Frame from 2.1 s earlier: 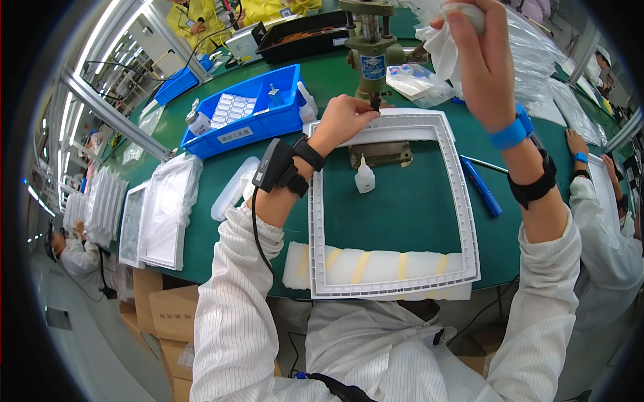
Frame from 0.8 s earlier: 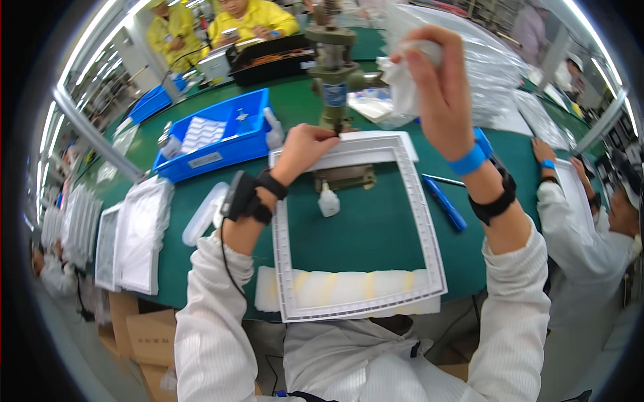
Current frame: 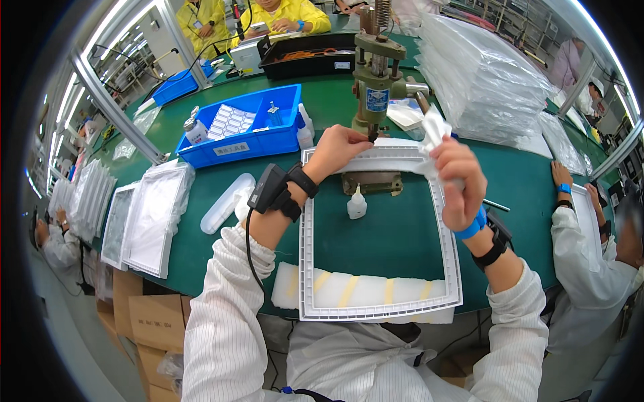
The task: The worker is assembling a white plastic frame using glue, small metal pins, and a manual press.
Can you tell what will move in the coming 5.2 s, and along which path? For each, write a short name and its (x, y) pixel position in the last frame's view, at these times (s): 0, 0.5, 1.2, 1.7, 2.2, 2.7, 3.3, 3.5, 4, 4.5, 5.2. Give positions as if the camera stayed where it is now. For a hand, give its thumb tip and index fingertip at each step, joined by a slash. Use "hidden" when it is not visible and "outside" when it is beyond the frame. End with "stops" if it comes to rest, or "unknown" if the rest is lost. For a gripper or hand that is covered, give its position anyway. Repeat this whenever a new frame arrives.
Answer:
white plastic frame: (378, 231) (378, 230) (387, 228) (423, 205) (371, 230) (371, 230) (364, 232) (367, 229) (367, 222) (386, 234) (385, 221)
cloth-wrapped press lever: (437, 139) (425, 139) (419, 145) (444, 72) hidden hidden hidden hidden hidden hidden hidden
left hand: (369, 146)/(365, 140) (370, 146)/(364, 141) (375, 145)/(373, 139) (382, 130)/(381, 128) (294, 305)/(289, 302) (308, 330)/(309, 330) unknown
right hand: (444, 178)/(442, 173) (427, 192)/(435, 195) (406, 192)/(412, 193) (497, 20)/(485, 25) unknown

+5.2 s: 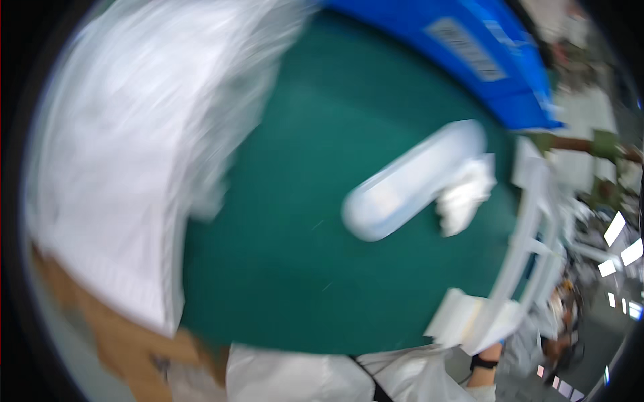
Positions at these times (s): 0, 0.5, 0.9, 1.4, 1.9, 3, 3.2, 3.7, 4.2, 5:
white plastic frame: (523, 256) (505, 255) stops
right hand: (513, 313)/(507, 301) (465, 311)/(461, 303) (411, 335)/(407, 330) (391, 363)/(389, 360) (395, 372)/(395, 371) (445, 298)/(441, 295) (450, 331)/(446, 330) outside (447, 381)/(452, 382) (537, 325)/(544, 307)

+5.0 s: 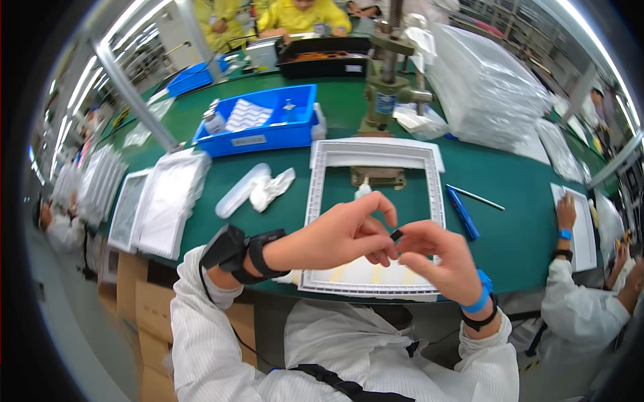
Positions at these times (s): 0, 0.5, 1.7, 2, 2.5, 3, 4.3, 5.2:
white plastic frame: (373, 216) (373, 216) (373, 213) (373, 215) (378, 222) (378, 219) (368, 239) (366, 243)
small glue bottle with nozzle: (363, 190) (363, 190) (363, 190) (363, 190) (363, 190) (380, 184) (412, 329) (408, 329)
left hand: (390, 243)/(391, 230) (319, 155)/(319, 154) (320, 199)/(321, 163) (313, 194)/(312, 161) (312, 191)/(312, 161) (319, 187)/(318, 159) (322, 179)/(323, 154) (320, 179)/(322, 155)
right hand: (404, 257)/(402, 233) (466, 227)/(465, 231) (463, 192)/(464, 179) (455, 192)/(450, 182) (465, 193)/(461, 190) (385, 198)/(389, 182) (419, 346)/(434, 323) (412, 345)/(429, 322)

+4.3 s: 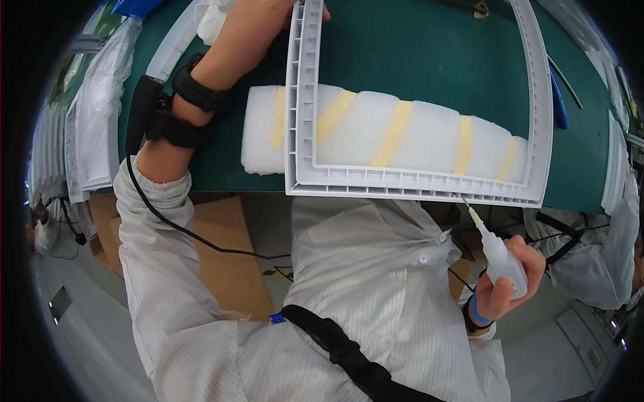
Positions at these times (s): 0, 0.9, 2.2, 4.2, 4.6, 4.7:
white plastic frame: (421, 80) (415, 86) (372, 68) (374, 58) (400, 50) (410, 33)
small glue bottle with nozzle: (503, 266) (509, 277) (568, 213) (612, 135) stops
left hand: outside outside outside (203, 67)/(226, 63) (281, 160)/(311, 116) (321, 185)/(343, 121)
right hand: (499, 285)/(515, 243) (494, 287)/(519, 251) (576, 224)/(555, 194) (550, 110)/(553, 81) (494, 9)/outside outside

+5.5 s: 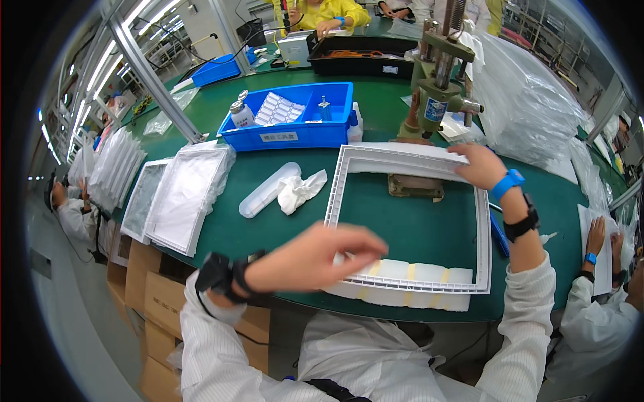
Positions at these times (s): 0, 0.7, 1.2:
left hand: (370, 260)/(383, 248) (390, 187)/(397, 182) (426, 226)/(432, 217)
right hand: (459, 163)/(453, 152) (495, 231)/(487, 226) (504, 234)/(504, 223)

